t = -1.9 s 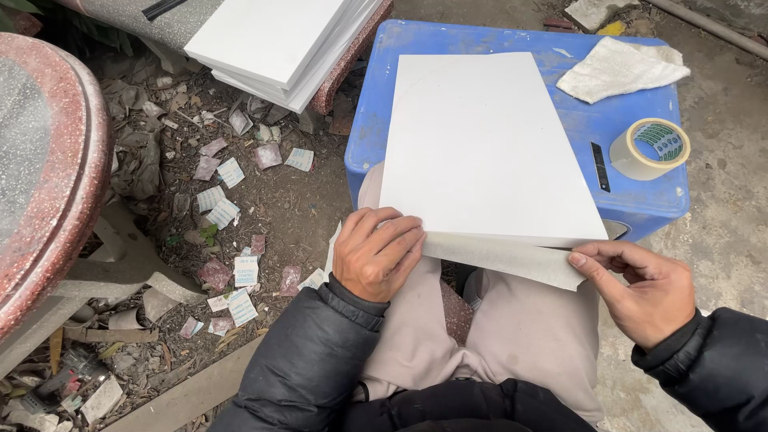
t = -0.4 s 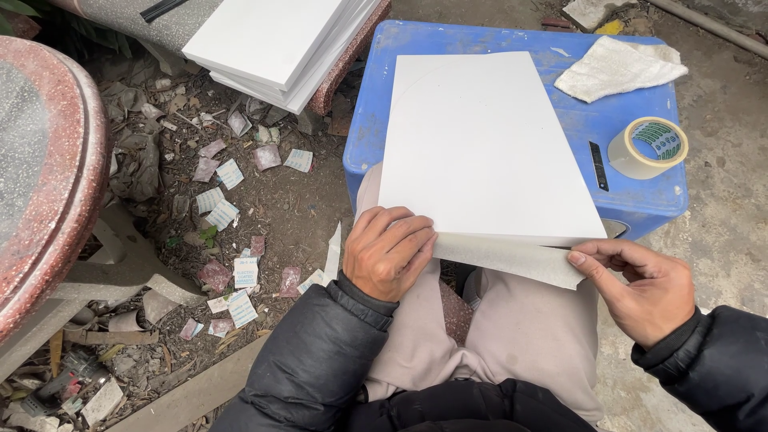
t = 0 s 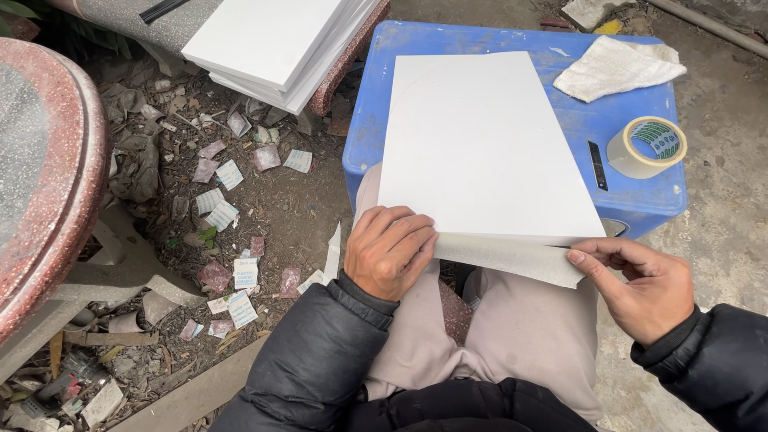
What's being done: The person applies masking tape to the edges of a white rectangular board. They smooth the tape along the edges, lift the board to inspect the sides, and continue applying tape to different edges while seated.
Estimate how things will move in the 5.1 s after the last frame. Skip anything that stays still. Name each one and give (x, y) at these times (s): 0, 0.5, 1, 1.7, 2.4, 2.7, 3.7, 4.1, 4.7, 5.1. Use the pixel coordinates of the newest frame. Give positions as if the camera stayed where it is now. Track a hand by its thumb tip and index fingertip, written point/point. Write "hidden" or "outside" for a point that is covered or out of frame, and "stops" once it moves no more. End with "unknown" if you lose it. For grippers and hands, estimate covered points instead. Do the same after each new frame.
left hand: (433, 232)/(432, 231) (442, 232)/(441, 231) (445, 231)/(442, 232) (450, 232)/(446, 230) (450, 231)/(447, 230) (458, 231)/(453, 230) (466, 230)/(465, 230) (468, 229)/(467, 230) stops

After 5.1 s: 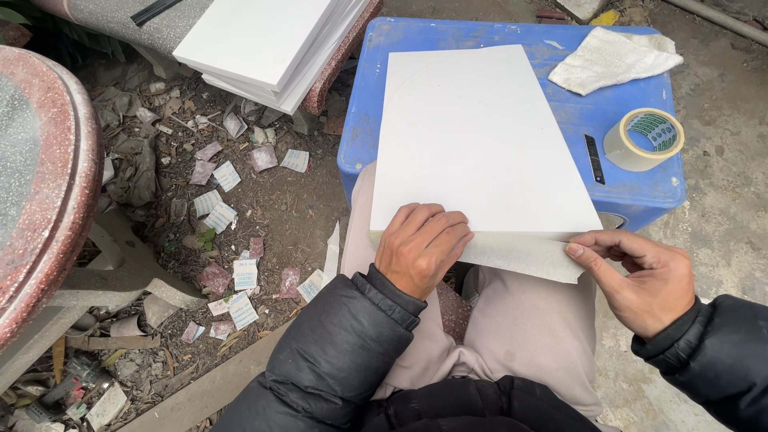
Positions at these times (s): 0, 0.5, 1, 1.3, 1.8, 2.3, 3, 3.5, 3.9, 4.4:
left hand: (468, 225)/(466, 228) (466, 231)/(462, 228) (465, 232)/(462, 228) (466, 231)/(462, 229) (466, 230)/(462, 229) (471, 227)/(468, 232) (476, 225)/(470, 230) (475, 223)/(470, 230) (486, 226)/(483, 233) (488, 224)/(486, 232)
right hand: (574, 252)/(576, 241) (574, 262)/(581, 259) (574, 266)/(578, 263) (575, 258)/(580, 253) (576, 255)/(579, 246) (575, 252)/(578, 243) stops

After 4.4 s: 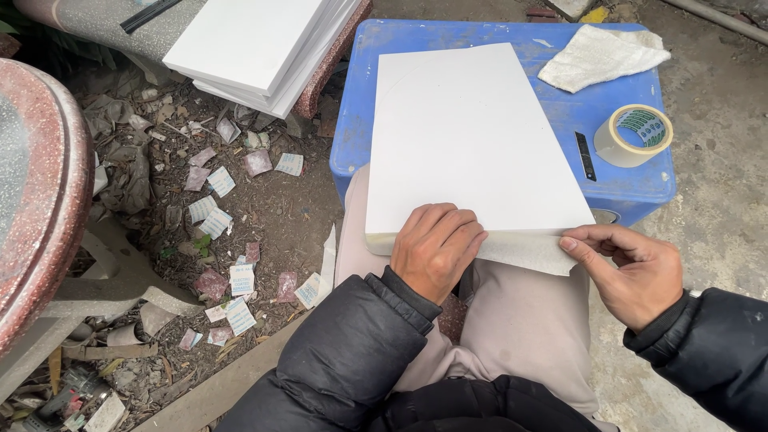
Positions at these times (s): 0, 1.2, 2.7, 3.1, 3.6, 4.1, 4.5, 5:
strip of masking tape: (502, 248) (513, 249) (517, 247) (520, 247) (532, 244) (537, 246) (540, 246) (548, 247)
left hand: (479, 225)/(478, 233) (495, 230)/(486, 233) (503, 224)/(497, 233) (508, 223)/(501, 231) (509, 213)/(510, 237) (528, 221)/(519, 232) (530, 218)/(522, 234) (535, 229)/(532, 231)

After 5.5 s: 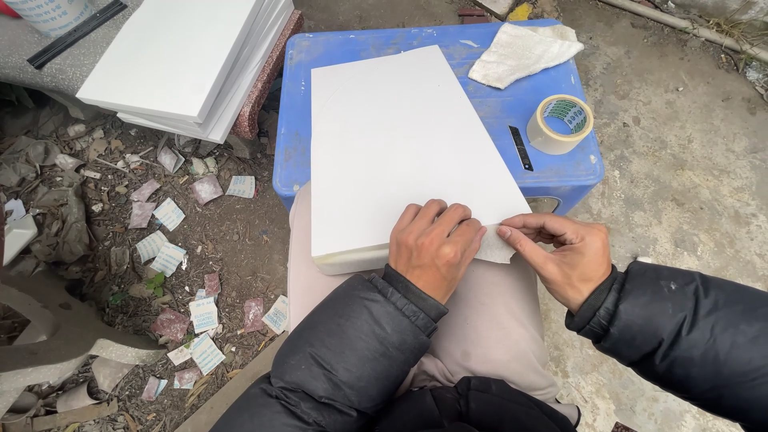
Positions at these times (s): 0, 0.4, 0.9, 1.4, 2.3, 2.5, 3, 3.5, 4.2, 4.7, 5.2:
strip of masking tape: (492, 245) (494, 245) (495, 245) (494, 245) (497, 241) (499, 242) (499, 244) (501, 242) (501, 244) (501, 244) (407, 252)
left hand: (478, 230)/(475, 233) (479, 227)/(481, 230) (481, 226)/(483, 231) (481, 226)/(482, 230) (489, 225)/(489, 228) (490, 225)/(491, 228) (497, 223)/(494, 226) (498, 222)/(495, 225) (497, 222)/(498, 225) (498, 220)/(498, 227) (505, 218)/(502, 225)
right hand: (503, 230)/(507, 222) (502, 230)/(506, 221) (503, 228)/(509, 220) (503, 230)/(505, 226) (512, 233)/(529, 223) (510, 233)/(529, 226) (513, 231)/(534, 227) (512, 229)/(535, 226) (517, 230)/(540, 236) (518, 227)/(540, 235) (532, 222)/(551, 229)

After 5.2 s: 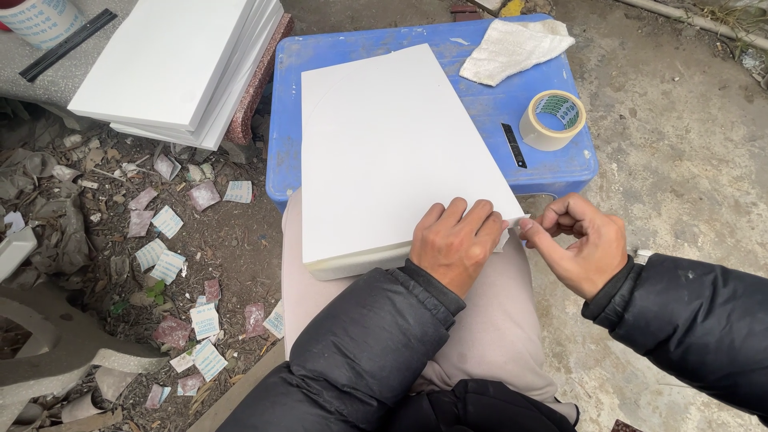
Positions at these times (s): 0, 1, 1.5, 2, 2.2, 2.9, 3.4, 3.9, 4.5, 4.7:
white rectangular board: (392, 150) (397, 154) (385, 147) (375, 121) (370, 118) (371, 104) (370, 93) (385, 99) (381, 84) (395, 91)
strip of masking tape: (402, 254) (400, 256) (421, 232) (400, 196) (395, 190) (401, 162) (398, 144) (405, 155) (387, 123) (394, 115)
left hand: (499, 218)/(496, 225) (507, 221)/(494, 229) (330, 226)/(317, 236) (257, 195)/(255, 192) (254, 192)/(253, 186) (297, 154)/(292, 150) (344, 115)/(336, 122) (279, 159)/(254, 112) (260, 122)/(253, 99) (246, 126)/(248, 106)
right hand: (527, 221)/(545, 227) (499, 179)/(498, 176) (501, 163)/(501, 176) (503, 124)/(492, 104) (500, 118)/(486, 97) (505, 97)/(486, 76) (510, 78)/(489, 61) (506, 84)/(494, 84) (542, 65)/(499, 61) (532, 98)/(512, 43)

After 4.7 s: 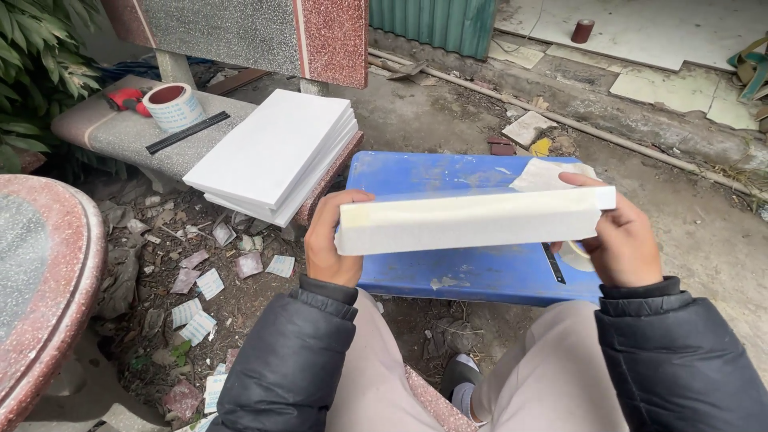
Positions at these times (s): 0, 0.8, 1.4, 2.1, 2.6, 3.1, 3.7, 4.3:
white rectangular board: (473, 204) (456, 227) (452, 233) (448, 234) stops
strip of masking tape: (469, 221) (461, 269) (465, 276) (460, 276) (457, 265) (449, 261) (443, 260) (434, 267)
left hand: (360, 214)/(366, 201) (352, 246)/(339, 215) (303, 251)/(316, 234) (342, 293)/(344, 255) (372, 272)/(365, 250) (421, 297)/(417, 261) (525, 315)/(538, 274) (573, 350)/(583, 286)
right hand: (579, 223)/(561, 182) (553, 235)/(557, 223) (582, 247)/(559, 233) (546, 245)/(558, 236) (538, 245)/(553, 233) (536, 242)/(553, 233) (535, 249)/(552, 233) (568, 260)/(550, 236)

